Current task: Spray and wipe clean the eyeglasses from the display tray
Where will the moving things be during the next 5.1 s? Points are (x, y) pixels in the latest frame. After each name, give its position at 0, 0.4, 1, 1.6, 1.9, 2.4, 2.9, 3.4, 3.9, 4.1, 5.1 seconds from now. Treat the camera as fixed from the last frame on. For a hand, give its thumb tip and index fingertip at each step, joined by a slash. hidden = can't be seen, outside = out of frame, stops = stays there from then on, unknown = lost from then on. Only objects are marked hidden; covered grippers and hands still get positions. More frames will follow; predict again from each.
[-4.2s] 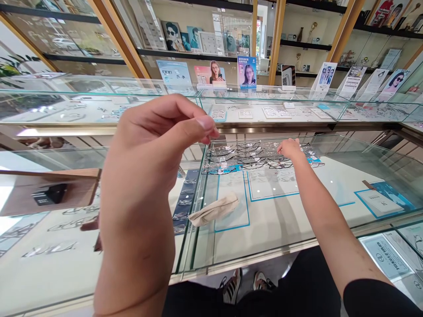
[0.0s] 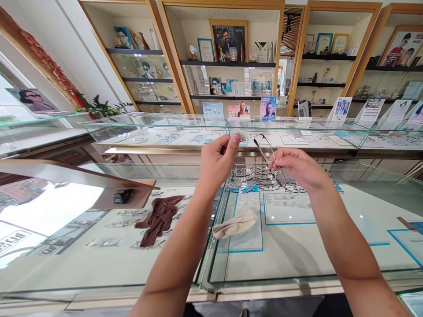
thin-framed eyeglasses: (272, 160) (269, 160) (286, 136) (301, 130) (302, 132) (308, 131) (313, 159) (296, 166) (294, 167) (293, 168) (269, 182)
small white spray bottle: (205, 182) (205, 182) (205, 182) (205, 182) (205, 182) (205, 182) (205, 182) (205, 182) (205, 182) (205, 182) (224, 187)
left hand: (239, 134)/(231, 156) (244, 143)/(237, 149) (230, 147)/(216, 121) (224, 144)/(214, 126) (194, 155)/(193, 157) (194, 171)/(195, 173) (199, 172)/(199, 176) (199, 172)/(198, 172) (198, 171)/(197, 175) (205, 169)/(199, 170) (215, 166)/(224, 196)
right hand: (273, 162)/(279, 166) (272, 160)/(278, 164) (288, 140)/(289, 144) (303, 129)/(298, 135) (306, 126)/(298, 136) (313, 127)/(314, 135) (316, 154)/(318, 158) (297, 165)/(300, 167) (295, 166)/(298, 168) (293, 167)/(296, 169) (264, 185)/(268, 187)

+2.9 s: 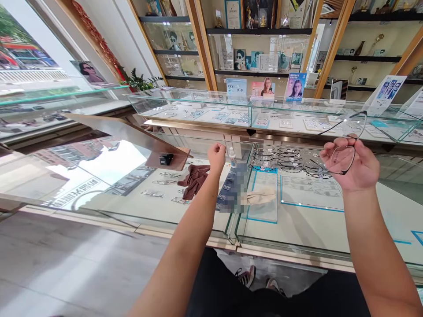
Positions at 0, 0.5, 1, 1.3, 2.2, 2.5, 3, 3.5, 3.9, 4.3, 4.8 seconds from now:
thin-framed eyeglasses: (348, 144) (324, 151) (322, 152) (320, 152) (292, 163) (280, 173) (286, 170) (288, 166) (290, 164) stops
small white spray bottle: (232, 156) (232, 156) (232, 156) (232, 156) (251, 162) (264, 170) (263, 168) (254, 156) (230, 153) (233, 154) (233, 154)
left hand: (223, 148)/(223, 151) (224, 148)/(223, 148) (223, 147)/(222, 150) (228, 145)/(224, 146) (242, 142)/(248, 171) (266, 161)/(260, 180) (258, 154)/(257, 180) (250, 149)/(252, 159) (233, 157)/(231, 153) (229, 152)/(223, 149) (252, 163)/(250, 163)
right hand: (354, 139)/(353, 143) (326, 150)/(328, 152) (324, 150)/(325, 154) (321, 152)/(322, 154) (287, 165)/(290, 169) (276, 174)/(279, 178) (284, 168)/(287, 172) (288, 165)/(291, 169) (290, 163)/(293, 166) stops

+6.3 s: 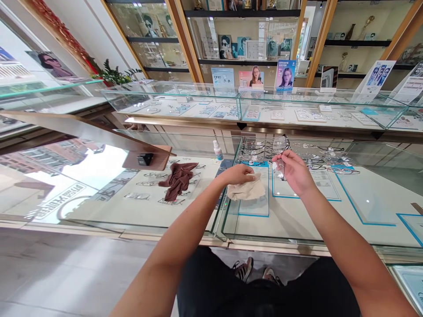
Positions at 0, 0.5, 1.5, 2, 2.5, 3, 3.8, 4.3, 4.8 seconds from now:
thin-framed eyeglasses: (280, 156) (280, 157) (281, 156) (280, 156) (280, 156) (276, 159) (271, 162) (266, 166) (267, 164)
beige cleaning cloth: (247, 188) (253, 175) (257, 168) (257, 173) (255, 171) (255, 173) (253, 176) stops
left hand: (258, 179)/(250, 180) (256, 161)/(250, 162) (254, 154)/(252, 158) (258, 161)/(257, 164) (257, 160)/(253, 164) (257, 160)/(253, 165) (258, 164)/(253, 169) (259, 162)/(254, 168) (259, 163)/(257, 168)
right hand: (280, 156)/(284, 159) (279, 156)/(282, 160) (283, 155)/(285, 159) (281, 158)/(282, 162) (281, 159)/(284, 163) (278, 163)/(280, 166) (274, 167)/(276, 170) (269, 171)/(270, 173) (269, 167)/(272, 170)

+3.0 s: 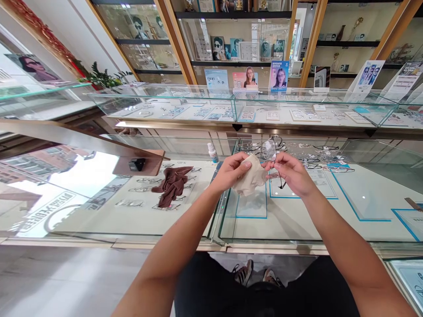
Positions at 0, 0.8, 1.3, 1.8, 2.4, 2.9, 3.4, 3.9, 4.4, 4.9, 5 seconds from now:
thin-framed eyeglasses: (272, 160) (267, 164) (263, 167) (263, 166) (263, 167) (263, 167) (267, 166) (270, 166) (271, 166) (272, 162) (270, 161)
beige cleaning cloth: (251, 175) (250, 178) (248, 180) (251, 181) (253, 186) (252, 184) (259, 185) (261, 187) (261, 188) (258, 182) (260, 179)
left hand: (253, 162)/(250, 167) (255, 165)/(249, 170) (255, 163)/(251, 169) (255, 164)/(253, 169) (254, 168)/(249, 172) (252, 162)/(249, 166) (255, 169)/(250, 168) (257, 178)/(252, 178) (255, 184)/(241, 181) (260, 164)/(256, 167) (261, 165)/(257, 170)
right hand: (274, 164)/(277, 166) (270, 168)/(272, 171) (265, 172)/(267, 174) (265, 168)/(269, 171) (267, 169)/(269, 172) (266, 171)/(268, 173) (271, 166)/(275, 170) (273, 167)/(276, 170) (272, 168)/(275, 172) (273, 162)/(275, 166) (273, 162)/(275, 166)

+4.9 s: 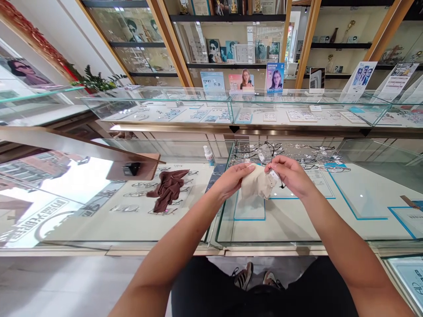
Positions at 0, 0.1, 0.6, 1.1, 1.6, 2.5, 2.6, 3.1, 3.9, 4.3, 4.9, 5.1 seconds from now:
thin-framed eyeglasses: (268, 164) (267, 163) (266, 163) (271, 161) (270, 161) (267, 163) (266, 164) (271, 161) (272, 159) (268, 159) (267, 156) (269, 137)
beige cleaning cloth: (256, 183) (258, 180) (260, 176) (260, 175) (267, 182) (262, 183) (261, 185) (257, 179) (264, 182) (265, 186) (263, 179) (261, 162)
left hand: (257, 166)/(254, 168) (258, 166)/(254, 172) (252, 162)/(246, 163) (252, 164)/(243, 166) (261, 178)/(259, 174) (259, 173)/(246, 176) (260, 173)/(247, 175) (256, 162)/(249, 165) (265, 174)/(262, 172) (271, 181)/(267, 177) (272, 177)/(268, 172) (271, 150)/(268, 152)
right hand: (269, 163)/(272, 167) (269, 163)/(272, 167) (268, 167)/(271, 171) (268, 162)/(273, 167) (269, 164)/(271, 169) (266, 166)/(270, 170) (266, 166)/(269, 170) (268, 161)/(271, 165) (267, 161)/(270, 165) (266, 164)/(269, 168) (267, 162)/(269, 167) (265, 140)/(267, 148)

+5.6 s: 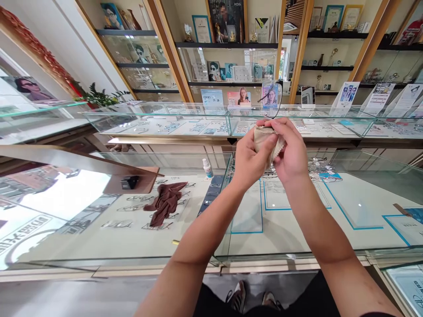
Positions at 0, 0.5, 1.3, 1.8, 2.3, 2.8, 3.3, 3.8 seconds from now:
thin-framed eyeglasses: (271, 111) (270, 115) (270, 114) (269, 128) (255, 140) (251, 138) (250, 136) (254, 140)
beige cleaning cloth: (266, 142) (265, 147) (266, 149) (250, 150) (245, 148) (244, 148) (249, 139) (250, 142)
left hand: (278, 133)/(274, 135) (276, 136)/(271, 140) (259, 129)/(260, 148) (243, 117)/(247, 141) (248, 119)/(260, 133) (243, 118)/(251, 123) (260, 130)/(253, 129) (244, 119)/(247, 135)
right hand: (272, 115)/(268, 128) (269, 122)/(265, 131) (266, 123)/(267, 129) (272, 129)/(274, 134) (259, 141)/(260, 147) (254, 141)/(255, 147) stops

